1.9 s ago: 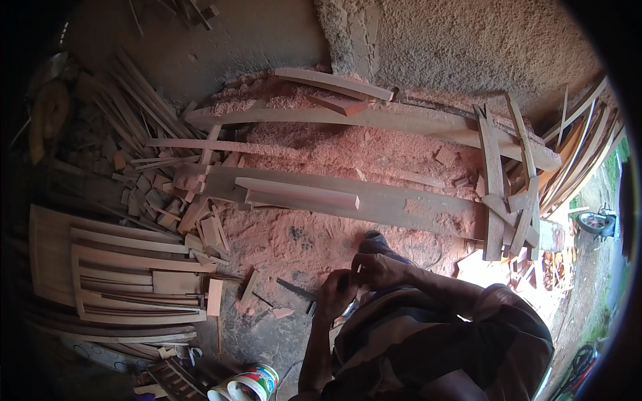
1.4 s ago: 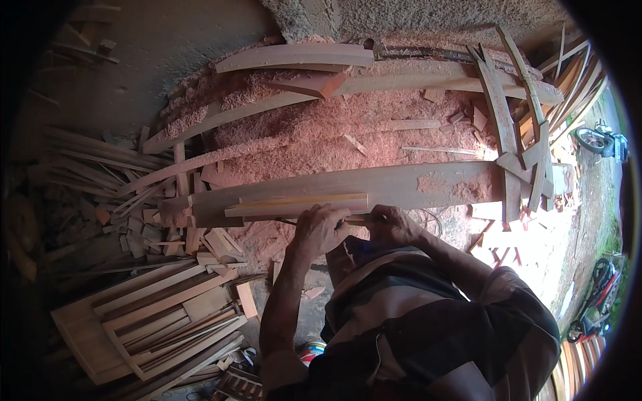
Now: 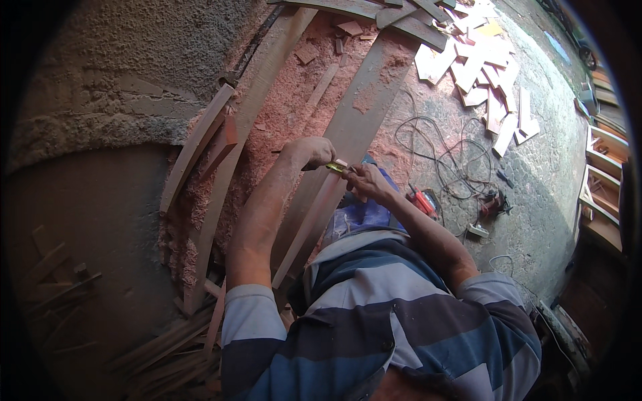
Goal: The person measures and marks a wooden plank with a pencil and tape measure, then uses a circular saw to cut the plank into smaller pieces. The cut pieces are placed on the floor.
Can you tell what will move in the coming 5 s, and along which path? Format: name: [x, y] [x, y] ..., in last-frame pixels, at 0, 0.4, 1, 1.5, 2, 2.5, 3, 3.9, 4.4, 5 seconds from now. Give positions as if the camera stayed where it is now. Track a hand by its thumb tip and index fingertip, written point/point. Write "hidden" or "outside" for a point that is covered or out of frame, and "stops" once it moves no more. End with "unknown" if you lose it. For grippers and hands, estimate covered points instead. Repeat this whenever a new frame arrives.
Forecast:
blue and black tape measure: [317, 165] [318, 163] [317, 159] [317, 158] [310, 163] [355, 157] [364, 97] [393, 55] stops
orange pencil: [350, 170] [349, 169] [372, 175] [369, 190] [388, 178] [378, 161] [372, 107] [475, 132] [471, 105] [491, 90]
left hand: [318, 161]/[328, 167] [318, 159]/[325, 166] [320, 159]/[327, 166] [320, 159]/[328, 167] [331, 162]/[334, 163] [354, 127]/[366, 123] [283, 171]/[277, 159] [372, 91]/[342, 72] [398, 71]/[375, 51] [400, 54]/[382, 43]
right hand: [345, 173]/[346, 183] [344, 173]/[344, 183] [362, 176]/[361, 182] [365, 177]/[356, 168] [371, 164]/[366, 169] [360, 153]/[353, 149] [355, 115]/[370, 93] [465, 130]/[466, 130] [469, 102]/[468, 107] [464, 79]/[464, 84]

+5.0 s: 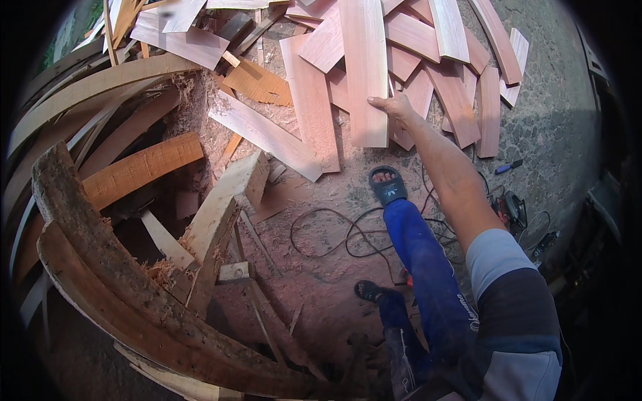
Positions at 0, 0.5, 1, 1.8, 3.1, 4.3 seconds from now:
orange pencil: [445, 168] [500, 192] [400, 363] outside outside hidden
wide pale wooden board: [365, 68] [444, 231] outside outside outside outside
left hand: [287, 388]/[267, 389] [312, 381]/[290, 394] outside outside/[336, 397] outside outside
right hand: [369, 100]/[374, 96] [466, 224]/[447, 206] outside outside outside outside

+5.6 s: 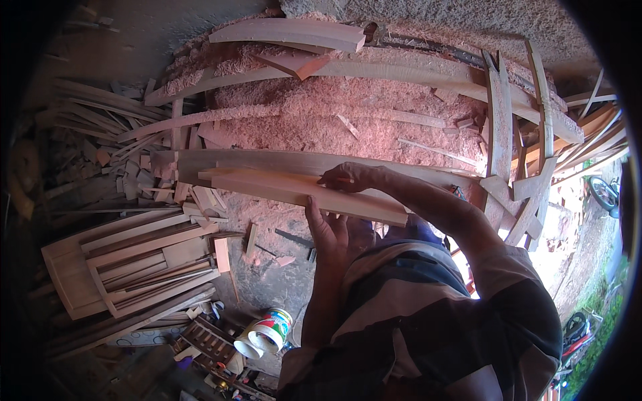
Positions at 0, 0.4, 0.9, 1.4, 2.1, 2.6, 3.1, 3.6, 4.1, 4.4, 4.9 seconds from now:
orange pencil: [336, 180] hidden hidden hidden [320, 170] [301, 169] [344, 173] [389, 194] [503, 304] hidden hidden
wide pale wooden board: [309, 196] [304, 188] [309, 177] [308, 178] [310, 191] [310, 191] [313, 189] [338, 176] [534, 275] [458, 282] [487, 284]
left hand: [308, 199]/[317, 187] [314, 190]/[315, 182] [326, 178]/[323, 180] [324, 180]/[323, 179] [308, 195]/[314, 186] [306, 194]/[314, 183] [305, 191]/[312, 181] [343, 193]/[328, 172] [444, 188]/[433, 155] [449, 181]/[444, 161] [405, 193]/[405, 179]
right hand: [329, 188]/[319, 184] [322, 179]/[318, 171] [361, 203]/[335, 177] [359, 204]/[335, 179] [312, 181]/[318, 176] [303, 182]/[307, 176] [331, 187]/[334, 179] [380, 214]/[376, 188] [509, 288]/[513, 289] [456, 292]/[454, 291] [462, 297]/[455, 295]

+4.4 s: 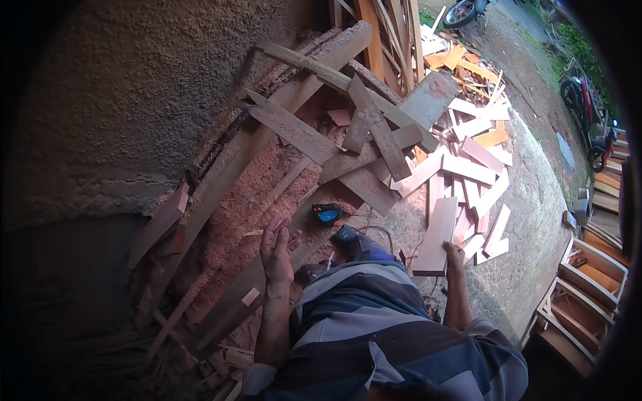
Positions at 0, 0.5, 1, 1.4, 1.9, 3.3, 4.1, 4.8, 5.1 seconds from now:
narrow wooden plank: [226, 321] [226, 321] [226, 321] [226, 321] [226, 321] [238, 302] [243, 304] stops
wide pale wooden board: [436, 236] [468, 200] hidden hidden hidden hidden hidden hidden hidden
short flat wood offcut: [206, 351] [206, 351] [206, 351] [206, 351] [206, 351] [269, 354] [278, 339] stops
left hand: [282, 228]/[277, 216] [284, 259]/[282, 249] [246, 304]/[239, 315] [229, 295]/[238, 317] [242, 335]/[251, 340] [255, 363]/[262, 364] [181, 335]/[178, 346] [197, 341]/[195, 354] [197, 341]/[195, 353]
right hand: [447, 242]/[447, 242] [463, 233]/[459, 238] [400, 215]/[401, 214] [345, 222]/[349, 217] [335, 238]/[338, 232] [267, 289]/[254, 275] [273, 290]/[260, 279] stops

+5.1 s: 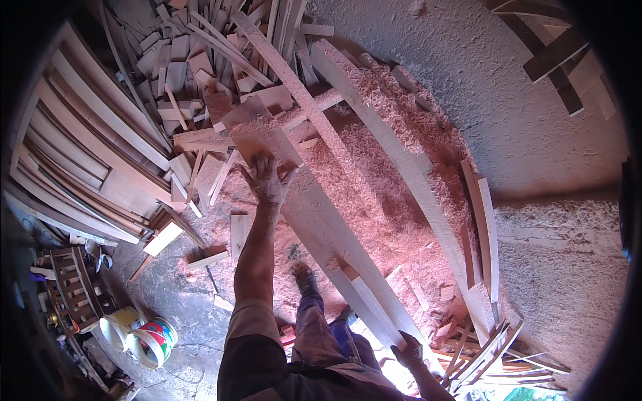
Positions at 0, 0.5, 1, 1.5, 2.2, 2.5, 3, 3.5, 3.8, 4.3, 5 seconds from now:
narrow wooden plank: [376, 309] [379, 306] [377, 305] [376, 306] [380, 307] [366, 283] [320, 224] [323, 213] [322, 204] [332, 179] hidden
left hand: [295, 169]/[270, 152] [286, 157]/[277, 156] [293, 168]/[282, 166] [298, 170]/[274, 156] [311, 197]/[306, 187] [303, 244]/[298, 234] [273, 303]/[271, 296] [303, 357]/[299, 353] [311, 382]/[312, 384] [320, 392]/[321, 389] [363, 397]/[364, 397]
right hand: [391, 347]/[400, 332] [392, 345]/[403, 329] [392, 346]/[401, 331] [391, 347]/[400, 332] [392, 347]/[403, 330] [382, 334]/[396, 313] [342, 274]/[353, 255] [326, 233]/[336, 210] [323, 222]/[338, 201] [324, 190]/[336, 172] [289, 266]/[274, 260]

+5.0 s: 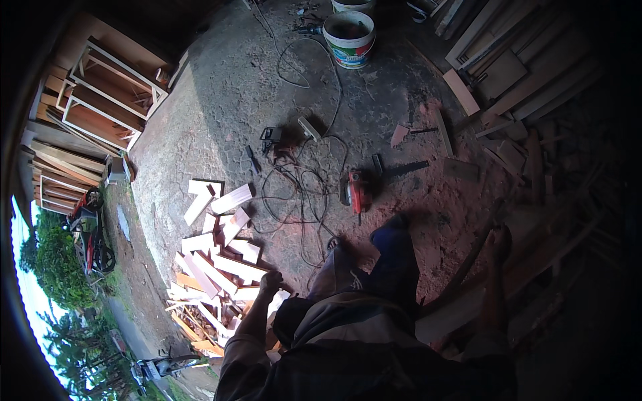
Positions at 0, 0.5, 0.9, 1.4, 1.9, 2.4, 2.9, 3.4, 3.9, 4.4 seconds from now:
wooden saw guide with metal bar: [443, 132] [443, 132] [437, 132] [434, 130] [340, 142] [232, 209] [223, 212] [240, 218] [223, 254] [210, 240]
circular saw: [276, 143] [276, 143] [276, 143] [276, 143] [276, 143] [276, 143] [274, 145] [264, 145] [278, 179] [297, 178]
left hand: [281, 279]/[281, 280] [315, 261]/[314, 259] [344, 259]/[340, 265] [367, 234]/[365, 239] [334, 188]/[339, 190] [253, 225]/[261, 226] [248, 229]/[254, 230] [262, 231]/[266, 232] [241, 261]/[243, 264] [231, 239]/[223, 234]
right hand: [493, 232]/[502, 222] [436, 196]/[437, 194] [440, 163]/[449, 158] [433, 159]/[434, 161] [368, 178]/[362, 190] [277, 189]/[279, 186] [286, 164]/[286, 160] [282, 165]/[267, 158] [300, 206]/[303, 201] [326, 200]/[329, 174]

